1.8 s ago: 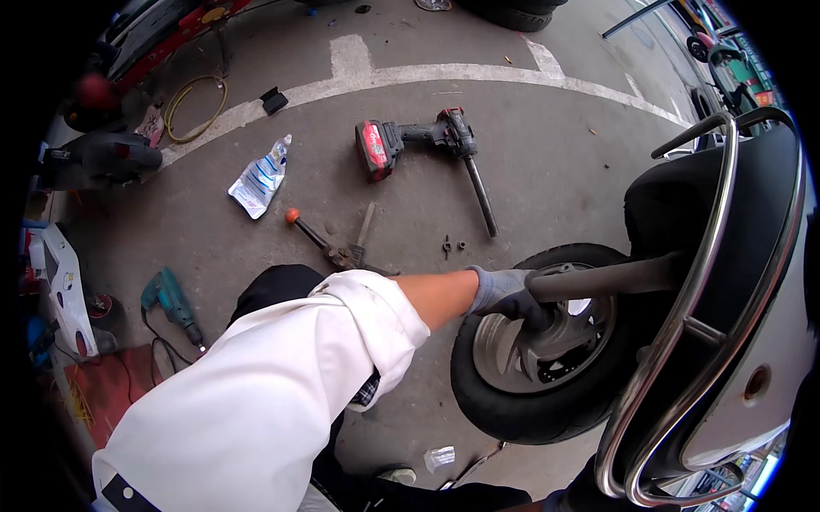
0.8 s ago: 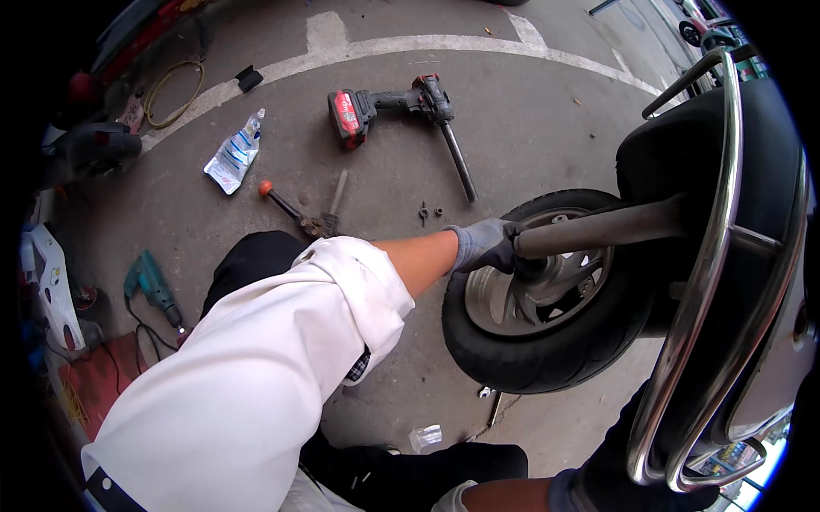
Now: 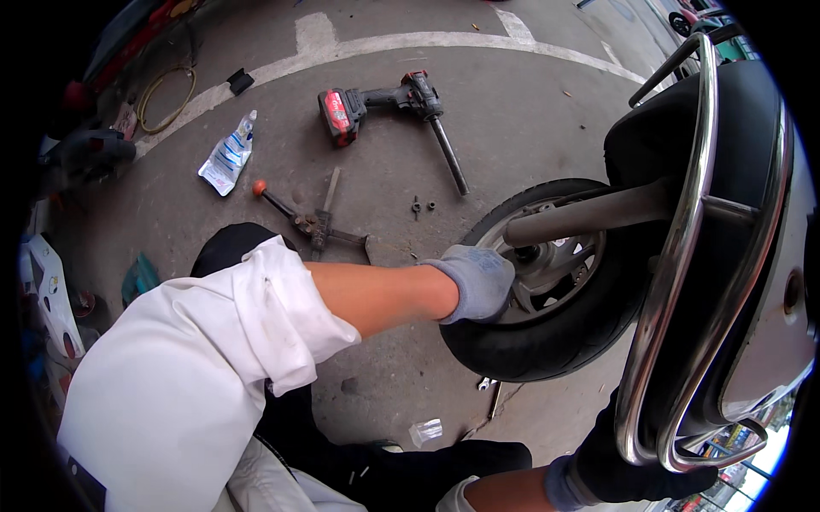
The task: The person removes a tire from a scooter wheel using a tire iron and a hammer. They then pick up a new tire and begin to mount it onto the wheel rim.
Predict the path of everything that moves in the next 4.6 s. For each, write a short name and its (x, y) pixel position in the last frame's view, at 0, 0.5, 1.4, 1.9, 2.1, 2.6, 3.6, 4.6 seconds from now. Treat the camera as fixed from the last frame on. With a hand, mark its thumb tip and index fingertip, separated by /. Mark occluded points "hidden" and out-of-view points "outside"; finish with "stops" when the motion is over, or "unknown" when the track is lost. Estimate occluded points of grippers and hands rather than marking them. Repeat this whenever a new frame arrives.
scooter wheel with black tire: (548, 278) (512, 291) outside (270, 481) (194, 409) (164, 376) (131, 383) (102, 395)
white scooter with chrome guard: (724, 262) (716, 229) (683, 175) (687, 158) (686, 164) (726, 185) (669, 204) (683, 191)
left hand: (504, 292)/(494, 284) (532, 372)/(526, 316) (457, 445)/(483, 388) (238, 460)/(154, 379) (175, 383)/(110, 328) (146, 293)/(101, 231) (137, 292)/(93, 247) (130, 299)/(91, 239)
right hand: (711, 416)/(712, 362) (697, 448)/(705, 384) (679, 412)/(677, 329) (613, 393)/(656, 379) (632, 377)/(667, 345) (650, 397)/(676, 364) (545, 371)/(541, 323) (369, 396)/(364, 376)

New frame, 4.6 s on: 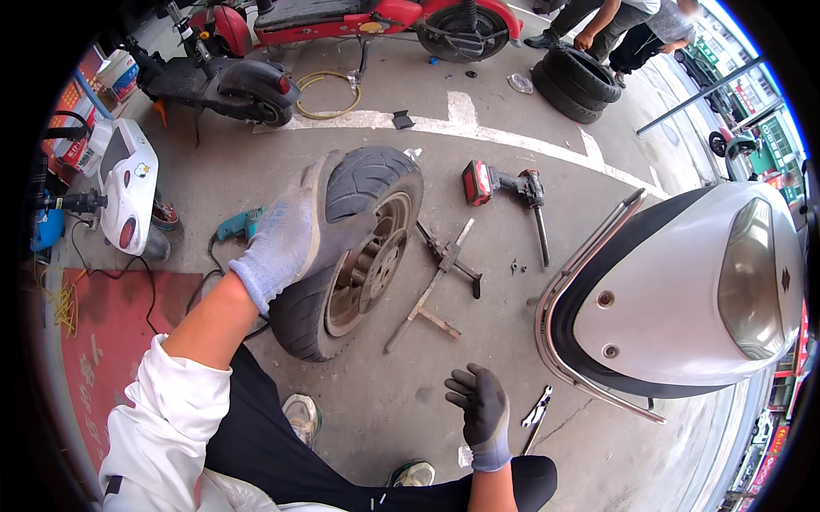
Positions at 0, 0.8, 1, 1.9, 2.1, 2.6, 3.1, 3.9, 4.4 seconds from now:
scooter wheel with black tire: (350, 253) (402, 335) (398, 346) (406, 391) (401, 377) (413, 393) (399, 396) (363, 344) (347, 420)
left hand: (367, 217)/(335, 152) (312, 265)/(299, 239) (365, 317)/(379, 227) (414, 375)/(467, 352) (383, 384)/(457, 336) (399, 384)/(454, 350) (376, 381)/(422, 357) (356, 351)/(388, 313) (339, 328)/(351, 343)
right hand: (486, 373)/(470, 368) (444, 339)/(493, 276) (451, 376)/(506, 308) (429, 416)/(489, 377) (425, 418)/(493, 382) (432, 421)/(488, 393) (414, 421)/(459, 404) (394, 461)/(440, 453) (423, 473)/(408, 455)

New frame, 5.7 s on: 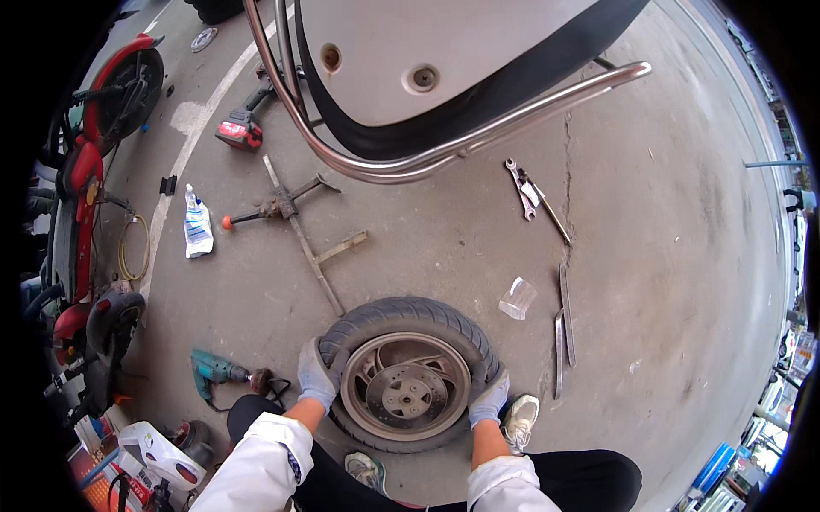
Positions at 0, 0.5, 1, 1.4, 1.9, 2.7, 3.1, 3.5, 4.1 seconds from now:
scooter wheel with black tire: (405, 376) (404, 357) (424, 347) (417, 376) (406, 356) (400, 361) stops
left hand: (345, 346)/(320, 331) (307, 312)/(327, 316) (259, 308)/(306, 292) (306, 325)/(338, 328) (323, 324)/(317, 319) (314, 338)/(315, 338) (332, 359)/(341, 330) (336, 360)/(340, 336) (339, 356)/(344, 332)
right hand: (479, 364)/(498, 362) (500, 334)/(486, 338) (590, 342)/(552, 319) (532, 353)/(507, 344) (502, 351)/(492, 352) (487, 357)/(493, 360) (482, 356)/(488, 357) (454, 357)/(501, 345) (370, 368)/(372, 347)

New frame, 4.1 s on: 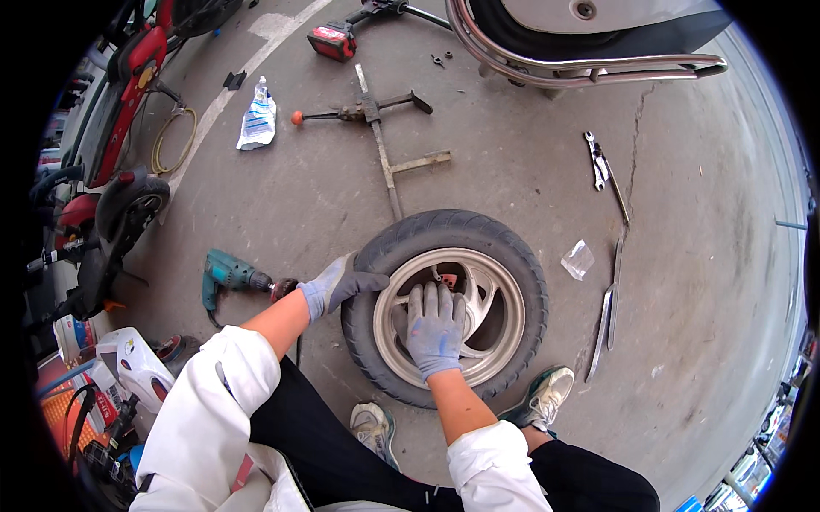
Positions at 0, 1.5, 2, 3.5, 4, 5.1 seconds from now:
dark flat tire iron: (615, 292) (615, 292) (615, 292) (568, 344) (580, 336) (528, 330)
left hand: (387, 283)/(392, 263) (402, 263)/(412, 252) (393, 264)/(405, 247) (376, 281)/(377, 264) (385, 278)/(379, 262) (413, 371)/(381, 361)
right hand: (413, 309)/(420, 286) (415, 307)/(425, 292) (411, 307)/(416, 295) (589, 361)/(583, 369) (607, 342)/(597, 332) (530, 347)/(527, 342)

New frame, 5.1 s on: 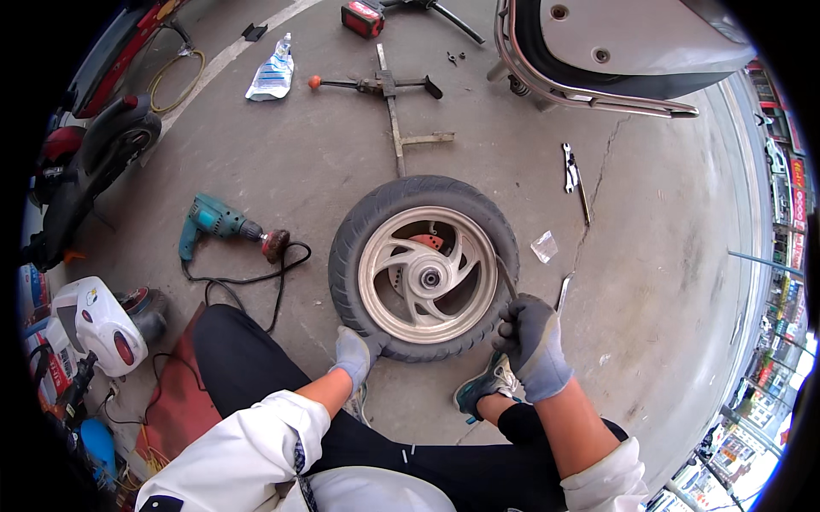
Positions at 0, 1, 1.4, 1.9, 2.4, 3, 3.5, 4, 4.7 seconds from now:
scooter wheel with black tire: (424, 269) (413, 255) (419, 254) (416, 273) stops
dark flat tire iron: (511, 292) (416, 252) (427, 249) (416, 271) (422, 274) (418, 279) (406, 270) stops
shiny curved tire iron: (562, 294) (562, 294) (554, 309) (546, 293) (528, 289) (483, 288) (460, 295) (458, 289) (446, 285)
left hand: (385, 338)/(351, 329) (431, 243)/(422, 220) (443, 249)/(429, 214) (433, 258)/(411, 234) (438, 267)/(421, 238) (435, 261)/(416, 237) (432, 265)/(410, 233) (431, 260)/(394, 226) (432, 262)/(397, 230)
right hand: (513, 307)/(509, 303) (415, 303)/(418, 294) (547, 331)/(550, 329) (565, 329)/(552, 319) (553, 311)/(538, 309) (450, 317)/(460, 304) (409, 314)/(439, 309) (418, 316)/(444, 304) (428, 308)/(439, 298)

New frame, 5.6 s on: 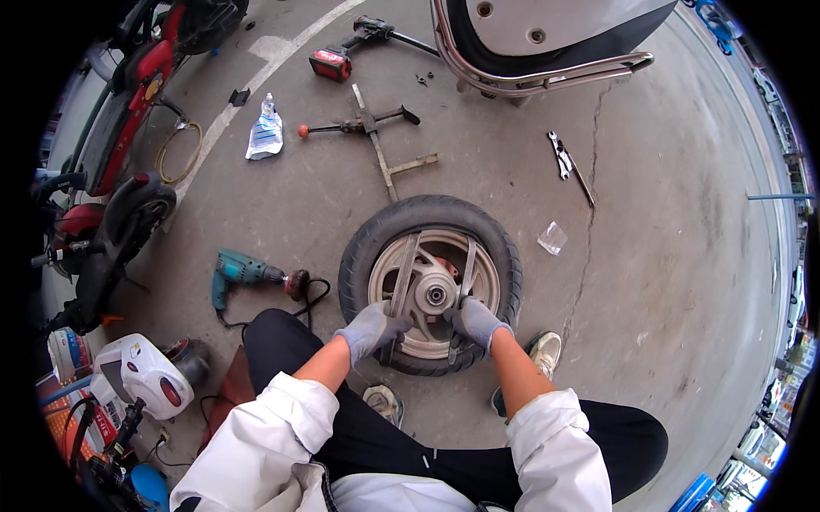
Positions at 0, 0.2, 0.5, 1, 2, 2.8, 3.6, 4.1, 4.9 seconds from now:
dark flat tire iron: (400, 292) (370, 280) (372, 269) (361, 207) (490, 280) (544, 310) (542, 261) (521, 273) (481, 314)
shiny curved tire iron: (464, 292) (462, 289) (459, 294) (465, 294) (453, 291) (449, 297) (446, 293) (450, 295) (438, 300)
left hand: (410, 320)/(407, 319) (372, 313)/(363, 314) (367, 305)/(356, 298) (362, 267)/(358, 260) (449, 313)/(453, 294) (451, 307)/(449, 282) (453, 300)/(442, 279) (459, 297)/(449, 277) (450, 294)/(440, 272)
right hand: (448, 312)/(450, 316) (443, 312)/(447, 313) (441, 315)/(442, 323) (444, 314)/(444, 312) (471, 302)/(458, 305) (577, 323)/(566, 328) (574, 261)/(565, 272) (537, 292)/(532, 286) (474, 367)/(487, 337)

